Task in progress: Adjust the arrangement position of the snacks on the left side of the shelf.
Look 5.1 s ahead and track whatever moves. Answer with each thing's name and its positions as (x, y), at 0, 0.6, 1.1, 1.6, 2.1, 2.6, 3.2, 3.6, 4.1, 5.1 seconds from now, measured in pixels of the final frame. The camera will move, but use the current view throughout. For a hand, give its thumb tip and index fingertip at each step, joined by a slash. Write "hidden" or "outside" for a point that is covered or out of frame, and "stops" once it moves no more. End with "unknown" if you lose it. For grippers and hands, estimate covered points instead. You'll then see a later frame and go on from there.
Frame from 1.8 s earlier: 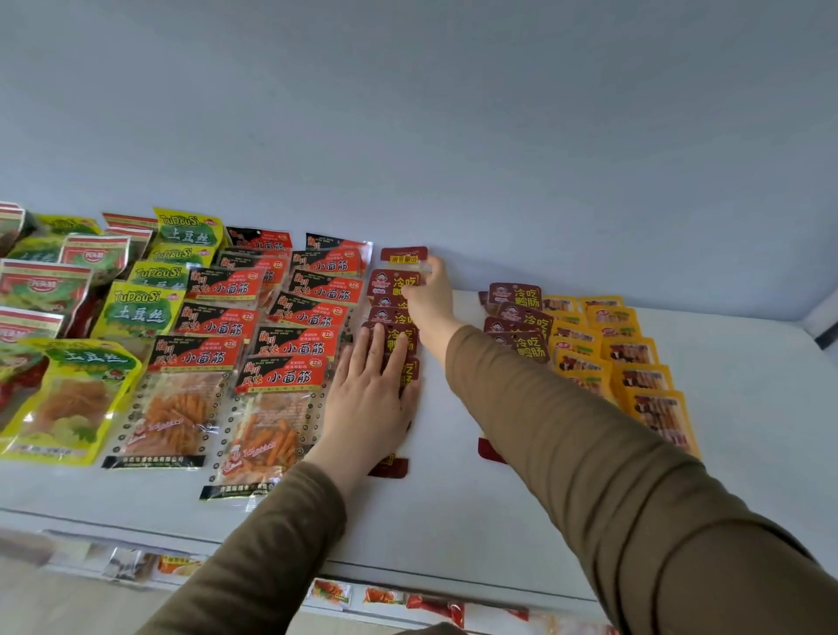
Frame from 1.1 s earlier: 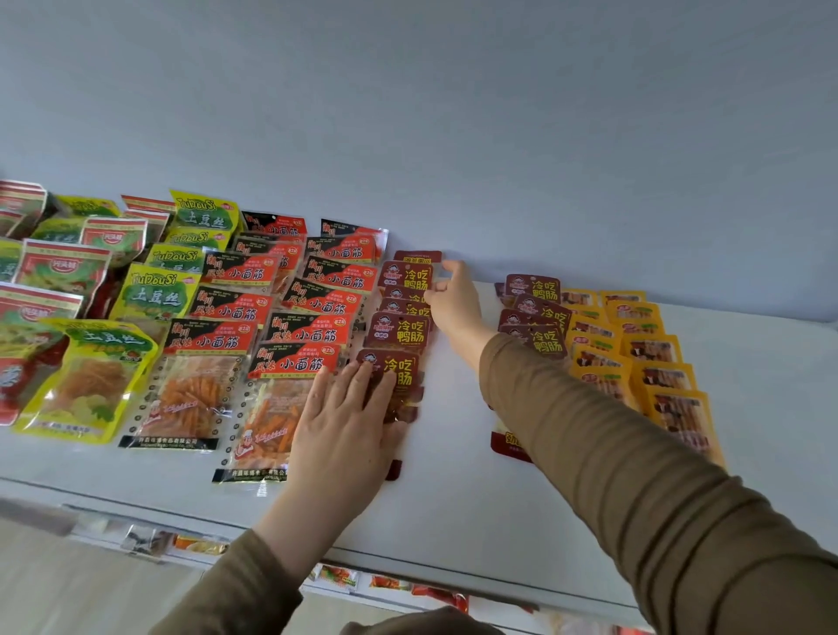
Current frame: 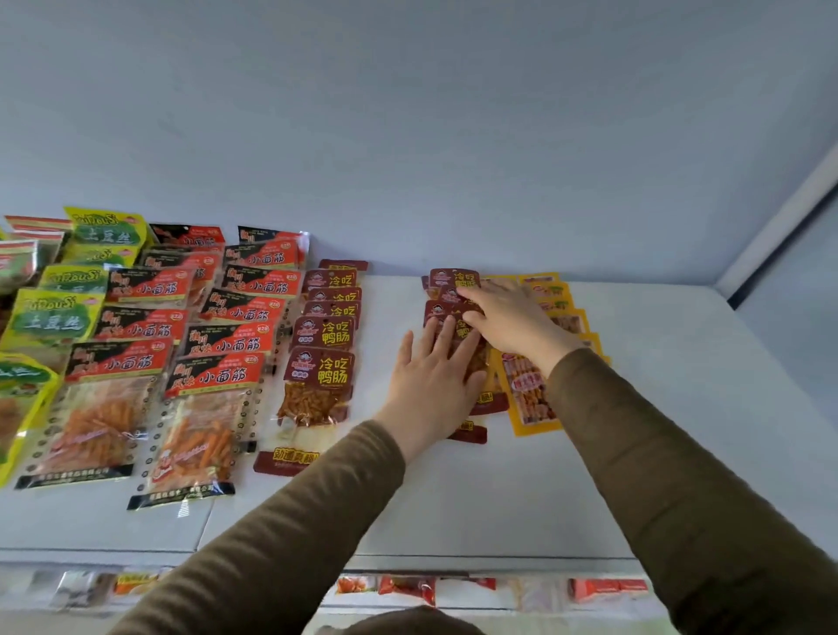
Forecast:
row of maroon snack packets: (456, 343) (413, 350) (412, 347) (406, 343) (406, 355) (407, 339) (402, 350) (401, 354) (400, 355) (399, 364)
left hand: (484, 366)/(476, 324) (437, 376)/(430, 332) (435, 378)/(428, 335) (438, 368)/(430, 329) (416, 486)/(422, 367) (397, 382)/(418, 337) (438, 405)/(447, 357) (444, 400)/(423, 350) (434, 384)/(416, 339) (390, 291)/(379, 277)
right hand: (464, 308)/(459, 284) (446, 282)/(450, 264) (434, 267)/(440, 267) (416, 288)/(422, 276) (415, 288)/(421, 279) (415, 287)/(420, 278) (419, 292)/(417, 280) (417, 286)/(412, 275) (408, 277)/(411, 272) (426, 291)/(433, 268)

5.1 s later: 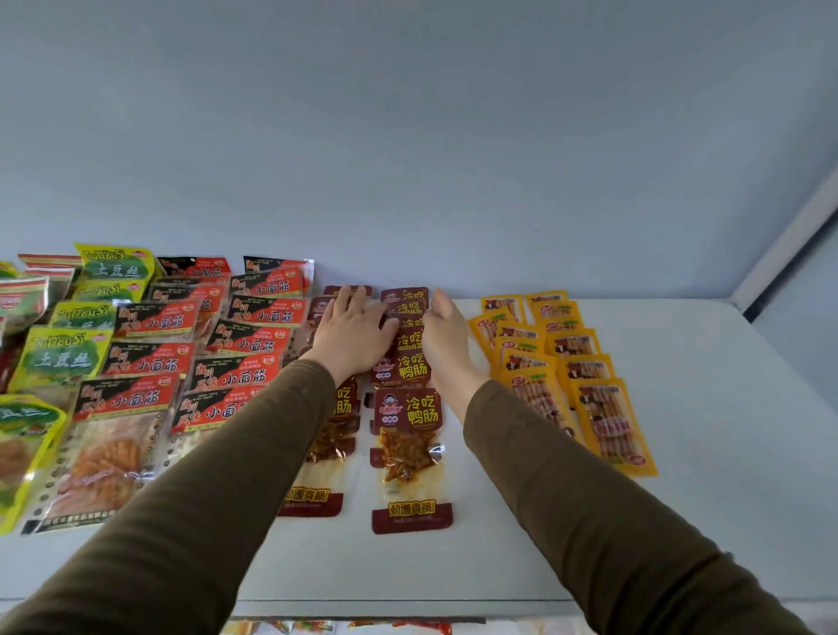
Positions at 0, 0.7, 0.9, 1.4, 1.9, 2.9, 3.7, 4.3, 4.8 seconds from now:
row of maroon snack packets: (406, 390) (400, 391) (396, 393) stops
row of yellow snack packets: (524, 363) (524, 363) (524, 363) (524, 363) (645, 385) (610, 378) (609, 377) (567, 371) (550, 375)
left hand: (395, 317)/(384, 302) (444, 448)/(431, 383) (434, 454)/(426, 386) (490, 431)/(476, 365) (569, 408)/(548, 363) (566, 413)/(545, 372) (568, 414)/(543, 372) (530, 397)/(510, 350) (520, 401)/(499, 353)
right hand: (431, 315)/(438, 291) (428, 319)/(428, 306) (420, 316)/(423, 300) (516, 295)/(507, 279) (540, 287)/(519, 305) (468, 324)/(498, 288) (477, 308)/(489, 287) (472, 322)/(473, 297) (464, 315)/(466, 292)

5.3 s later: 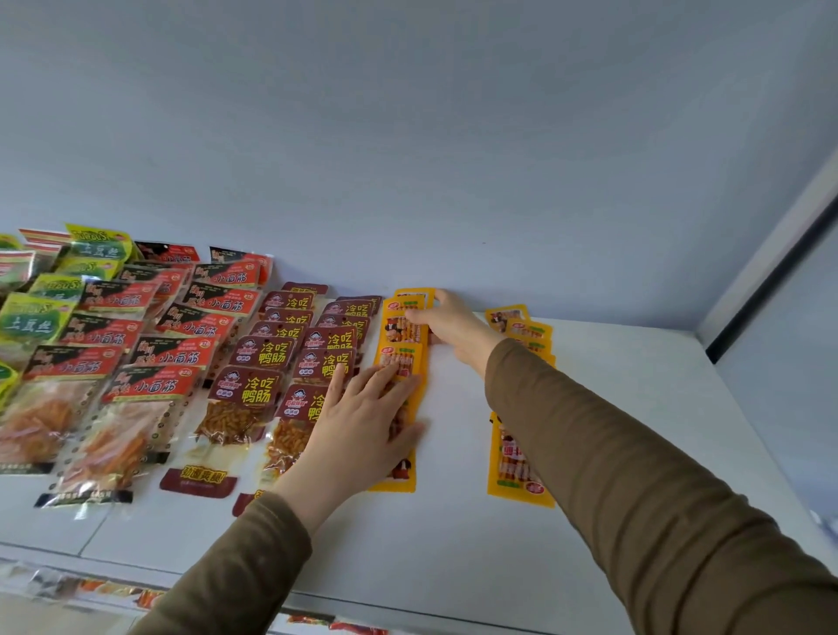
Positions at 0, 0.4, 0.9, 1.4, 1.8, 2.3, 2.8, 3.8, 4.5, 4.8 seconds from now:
row of yellow snack packets: (399, 380) (398, 382) (394, 386) (386, 398) (381, 404) (382, 408) (385, 404) (391, 405) (427, 406) (427, 406)
row of yellow snack packets: (526, 347) (526, 347) (526, 347) (526, 347) (526, 347) (526, 347) (526, 347) (526, 347) (522, 392) (520, 392)
left hand: (425, 415)/(420, 365) (425, 423)/(421, 374) (409, 421)/(400, 365) (394, 472)/(389, 397) (396, 473)/(387, 397) (395, 471)/(387, 401) (406, 434)/(401, 380) (402, 432)/(401, 382) (564, 429)/(549, 372) (561, 429)/(542, 377)
right hand: (403, 312)/(425, 296) (405, 303)/(417, 295) (410, 314)/(432, 292) (395, 364)/(397, 329) (399, 375)/(415, 372) (401, 370)/(399, 375) (398, 345)/(396, 322) (387, 349)/(381, 338) (534, 319)/(550, 306) (512, 311)/(519, 319)

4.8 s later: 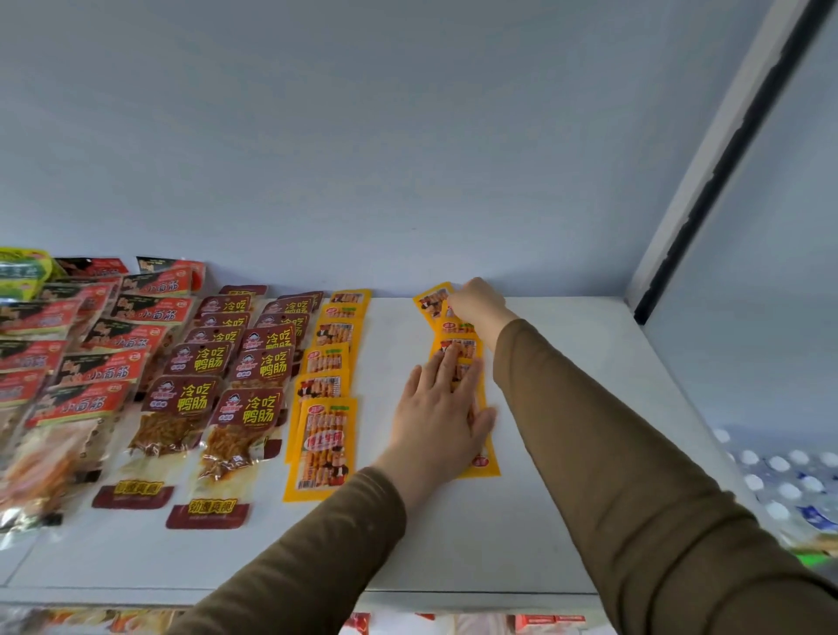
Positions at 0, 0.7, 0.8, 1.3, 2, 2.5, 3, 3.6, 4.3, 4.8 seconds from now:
row of yellow snack packets: (461, 371) (398, 374) (397, 377) (397, 383) (402, 383) (401, 384) (393, 381) stops
left hand: (494, 401)/(477, 353) (432, 401)/(415, 346) (430, 407)/(415, 346) (417, 398)/(401, 347) (394, 314)/(377, 297) (386, 363)/(384, 337) (420, 433)/(414, 379) (380, 467)/(390, 411) (398, 473)/(396, 416) (334, 435)/(326, 384)
right hand: (451, 294)/(461, 301) (399, 311)/(419, 300) (392, 305)/(416, 294) (405, 301)/(416, 296) (420, 292)/(405, 290) (410, 300)/(411, 290) (400, 307)/(401, 292) (391, 340)/(382, 325) (391, 364)/(388, 336) (391, 371)/(387, 347)

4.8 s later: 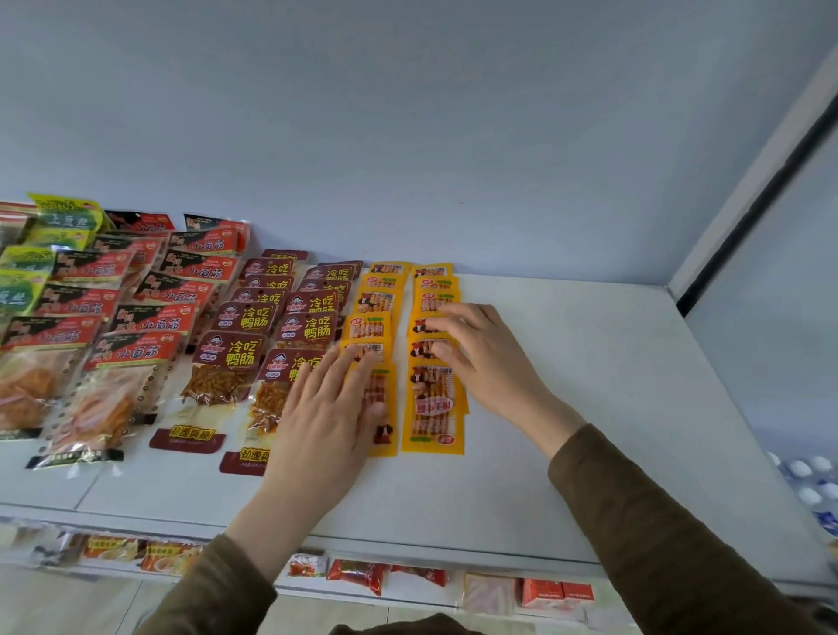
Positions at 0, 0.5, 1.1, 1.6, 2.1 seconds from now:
left hand: (383, 397)/(373, 350) (374, 384)/(371, 338) (392, 354)/(390, 317) (392, 300)/(391, 271) (387, 280)/(385, 266)
right hand: (436, 341)/(431, 318) (417, 386)/(419, 345) (416, 374)/(423, 326) (417, 316)/(428, 286) (434, 280)/(428, 271)

